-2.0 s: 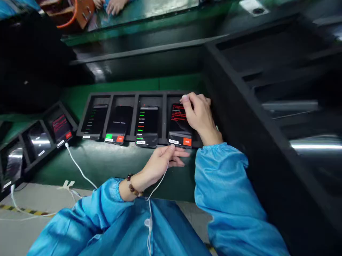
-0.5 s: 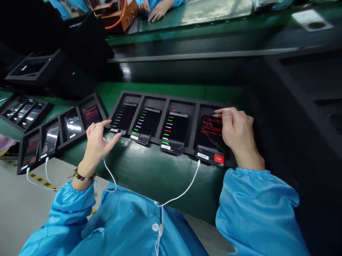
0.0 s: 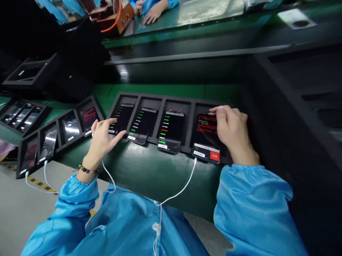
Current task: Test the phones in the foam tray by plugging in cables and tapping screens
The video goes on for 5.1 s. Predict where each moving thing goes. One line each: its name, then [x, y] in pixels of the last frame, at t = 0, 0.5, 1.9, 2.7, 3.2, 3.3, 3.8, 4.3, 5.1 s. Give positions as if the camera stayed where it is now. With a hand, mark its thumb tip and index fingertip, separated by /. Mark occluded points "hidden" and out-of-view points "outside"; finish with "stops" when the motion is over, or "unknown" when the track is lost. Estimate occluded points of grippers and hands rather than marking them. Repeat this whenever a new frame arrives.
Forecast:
left hand: [124, 131]/[117, 122] [141, 139]/[137, 125] [208, 161]/[212, 146] [204, 167]/[202, 153] [202, 162]/[204, 142] [204, 166]/[205, 141] [205, 169]/[208, 143] [203, 167]/[205, 142] [206, 163]/[208, 151]

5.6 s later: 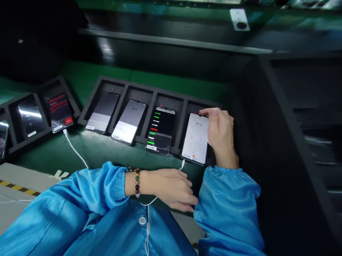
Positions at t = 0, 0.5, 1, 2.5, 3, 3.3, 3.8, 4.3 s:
white earphone cable: [148, 205] [148, 205] [148, 205] [148, 205] [148, 205] [148, 205] [148, 205] [145, 212]
left hand: [195, 215]/[182, 203] [193, 210]/[183, 200] [191, 208]/[183, 201] [191, 206]/[183, 199] [192, 206]/[183, 199] [191, 205]/[183, 199] [183, 179]/[174, 177] [193, 153]/[190, 170]
right hand: [215, 110]/[198, 114] [212, 111]/[199, 115] [200, 139]/[208, 117] [207, 137]/[210, 122] [209, 135]/[209, 122] [198, 146]/[216, 119] [212, 135]/[213, 119] [218, 129]/[208, 120]

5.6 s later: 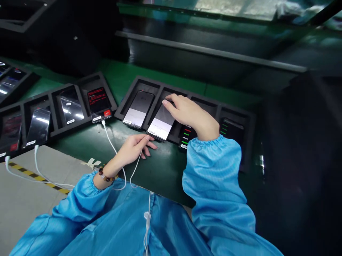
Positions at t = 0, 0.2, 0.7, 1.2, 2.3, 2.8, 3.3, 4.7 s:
white earphone cable: [131, 181] [131, 182] [131, 182] [128, 183] [138, 176] stops
white charging cable: [124, 174] [124, 174] [124, 174] [124, 174] [124, 174] [129, 172] [132, 172] [129, 190]
white charging cable: [35, 180] [35, 180] [35, 180] [35, 180] [35, 180] [19, 200] [20, 200] [36, 188]
left hand: [155, 136]/[155, 142] [154, 136]/[155, 143] [156, 135]/[156, 143] [158, 139]/[155, 149] outside [18, 159]/[20, 158] [17, 151]/[20, 164] [40, 143]/[59, 146]
right hand: [164, 102]/[164, 101] [163, 103]/[164, 103] [160, 106]/[163, 102] [158, 108]/[160, 102] [100, 136]/[103, 133] [98, 122]/[98, 128] [97, 123]/[102, 134] [43, 125]/[43, 126]

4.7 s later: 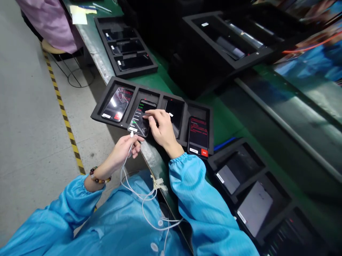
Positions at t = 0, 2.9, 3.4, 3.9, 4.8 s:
black foam tray with four phones: [157, 117] [232, 149] outside [311, 177] [298, 191]
white charging cable: [122, 178] [152, 193] [182, 164] [200, 144] [171, 158]
white charging cable: [127, 178] [141, 192] [176, 164] [201, 145] [172, 159]
left hand: [144, 136]/[143, 141] [138, 138]/[148, 128] [262, 114]/[242, 115] [261, 120]/[246, 128] [239, 107]/[227, 117]
right hand: [150, 117]/[144, 114] [340, 169]/[326, 181] outside outside outside

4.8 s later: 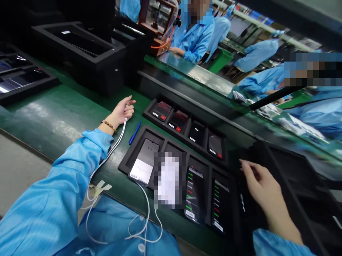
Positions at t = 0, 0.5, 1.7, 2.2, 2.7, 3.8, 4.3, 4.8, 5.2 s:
white earphone cable: [155, 240] [155, 240] [155, 240] [155, 240] [155, 240] [155, 240] [140, 237] [133, 223] [133, 223]
white charging cable: [106, 158] [113, 145] hidden [122, 135] [122, 135] [122, 135] [122, 135] [122, 135] hidden
white charging cable: [108, 158] [116, 145] hidden [125, 135] [125, 135] [125, 135] [125, 135] [125, 135] hidden
left hand: [135, 94]/[134, 104] [142, 105]/[142, 106] unknown
right hand: [242, 164]/[239, 165] [248, 207]/[236, 197] [197, 196]/[188, 180] [192, 207]/[184, 191] [181, 210]/[172, 192] [153, 210]/[154, 225] [154, 201]/[157, 227] [132, 188]/[125, 201] [128, 184]/[120, 203]

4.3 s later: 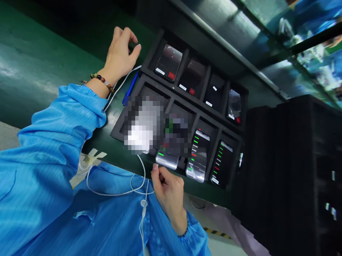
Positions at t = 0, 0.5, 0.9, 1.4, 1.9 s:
white earphone cable: [140, 193] [132, 188] stops
left hand: [138, 51]/[135, 45] [144, 32]/[140, 36] [170, 88]/[156, 88] [172, 87]/[162, 89] [165, 88]/[148, 93]
right hand: [154, 166]/[157, 186] [127, 159]/[122, 169] [122, 155]/[116, 171] [120, 151]/[115, 167] [123, 149]/[113, 164]

